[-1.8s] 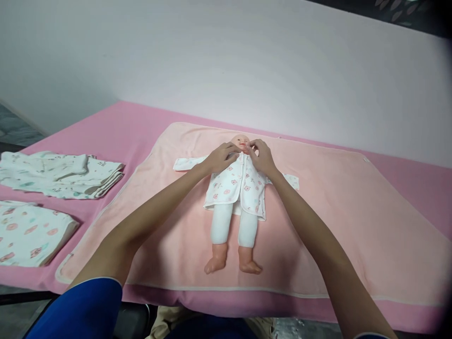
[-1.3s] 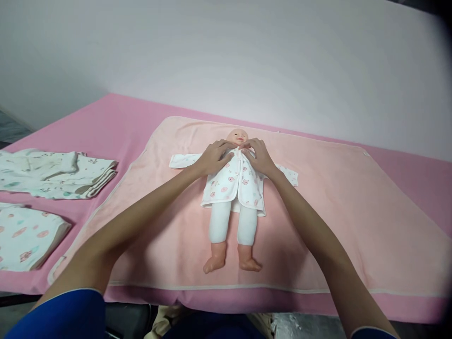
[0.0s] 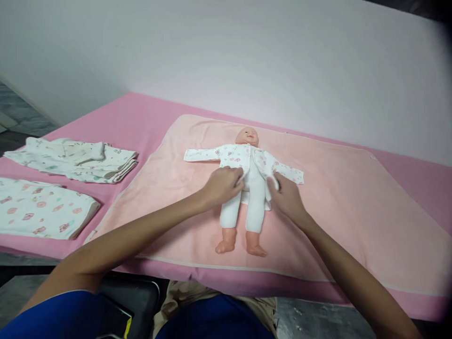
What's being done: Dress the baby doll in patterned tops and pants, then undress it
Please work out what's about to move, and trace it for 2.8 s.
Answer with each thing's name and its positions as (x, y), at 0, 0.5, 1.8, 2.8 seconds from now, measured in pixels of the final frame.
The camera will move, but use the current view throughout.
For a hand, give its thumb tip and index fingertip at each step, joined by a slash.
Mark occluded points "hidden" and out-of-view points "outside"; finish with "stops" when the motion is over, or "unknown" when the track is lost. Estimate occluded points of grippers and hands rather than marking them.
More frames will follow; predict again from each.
white patterned baby top: (246, 166) (246, 175) (245, 174) (244, 184)
white patterned baby pants: (42, 209) (42, 209) (42, 209) outside
left hand: (243, 180)/(238, 183) (216, 150)/(213, 148) (207, 164)/(200, 162) (92, 203)/(70, 217)
right hand: (270, 180)/(275, 190) (285, 174)/(287, 166) (220, 150)/(220, 148) (259, 281)/(244, 273)

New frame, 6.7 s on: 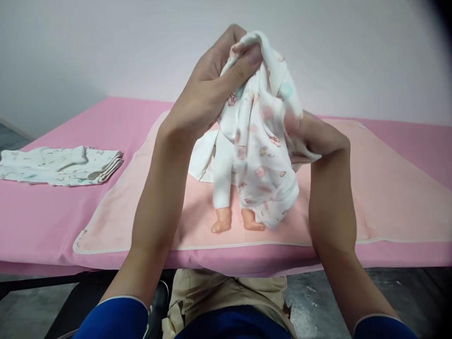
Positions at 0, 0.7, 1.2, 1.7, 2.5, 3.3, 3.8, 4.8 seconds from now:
white patterned baby pants: (263, 132) (269, 119) (263, 115) (254, 128) (242, 217) (229, 216) (244, 214) (244, 208)
left hand: (272, 52)/(257, 76) (263, 99)/(253, 110) (255, 83)/(250, 105) (252, 99)/(246, 116) (248, 235)/(242, 220) (202, 214)/(207, 218) (232, 210)/(229, 194) (243, 204)/(243, 203)

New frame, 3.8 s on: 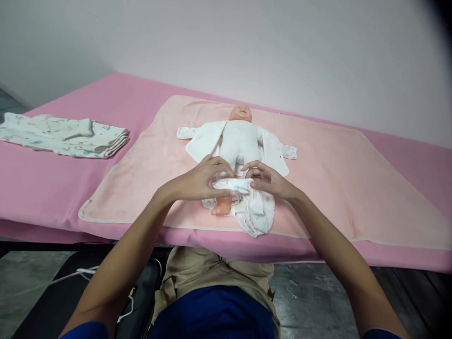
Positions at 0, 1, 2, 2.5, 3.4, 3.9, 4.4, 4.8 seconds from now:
white patterned baby pants: (246, 201) (246, 196) (243, 193) (246, 192) (242, 188) (242, 187) (253, 207) (256, 208)
left hand: (235, 194)/(233, 182) (246, 191)/(245, 192) (245, 185)/(253, 180) (246, 184)/(251, 185) (234, 196)/(240, 190) (251, 191)/(257, 184) (251, 202)/(249, 194) (248, 204)/(255, 193)
right hand: (250, 186)/(243, 172) (257, 185)/(256, 194) (256, 198)/(247, 196) (261, 202)/(250, 198) (257, 178)/(252, 191) (253, 178)/(250, 181) (264, 216)/(266, 211) (267, 214)/(272, 209)

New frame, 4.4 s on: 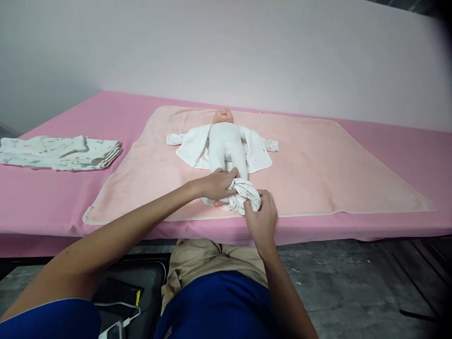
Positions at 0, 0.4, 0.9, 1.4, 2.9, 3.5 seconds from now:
white patterned baby pants: (240, 195) (244, 196) (239, 190) (239, 189) (228, 175) (227, 171)
left hand: (238, 191)/(235, 185) (236, 194)/(241, 184) (235, 184)/(235, 175) (237, 190)/(236, 176) (220, 154)/(212, 159) (217, 140)/(213, 151)
right hand: (250, 202)/(252, 198) (253, 201)/(258, 196) (244, 190)/(248, 184) (246, 198)/(247, 181) (241, 149)/(244, 153) (237, 143)/(240, 152)

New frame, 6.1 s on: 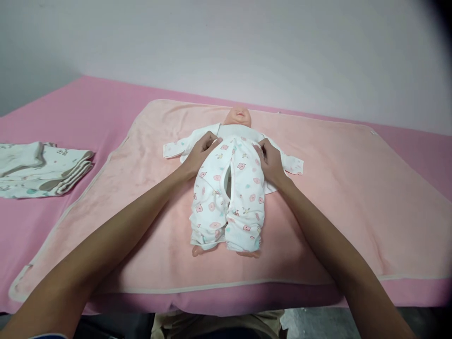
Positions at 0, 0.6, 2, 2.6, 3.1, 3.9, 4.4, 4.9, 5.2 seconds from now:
left hand: (225, 138)/(216, 149) (231, 133)/(223, 135) (200, 281)/(197, 270) (234, 276)/(236, 269) (215, 140)/(215, 134) (213, 154)/(217, 138) (219, 151)/(219, 137) (215, 145)/(219, 139) (221, 132)/(219, 133)

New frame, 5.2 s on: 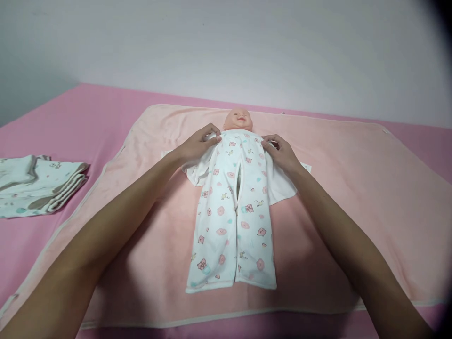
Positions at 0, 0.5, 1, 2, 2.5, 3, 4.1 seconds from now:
left hand: (222, 138)/(220, 139) (208, 191)/(212, 183) (210, 190)/(213, 194) (205, 216)/(197, 218) (199, 165)/(193, 168) (206, 204)/(200, 201) (223, 139)/(221, 130)
right hand: (260, 142)/(262, 143) (269, 204)/(263, 200) (266, 201)/(270, 204) (275, 212)/(277, 217) (293, 178)/(300, 181) (277, 212)/(282, 216) (250, 135)/(255, 139)

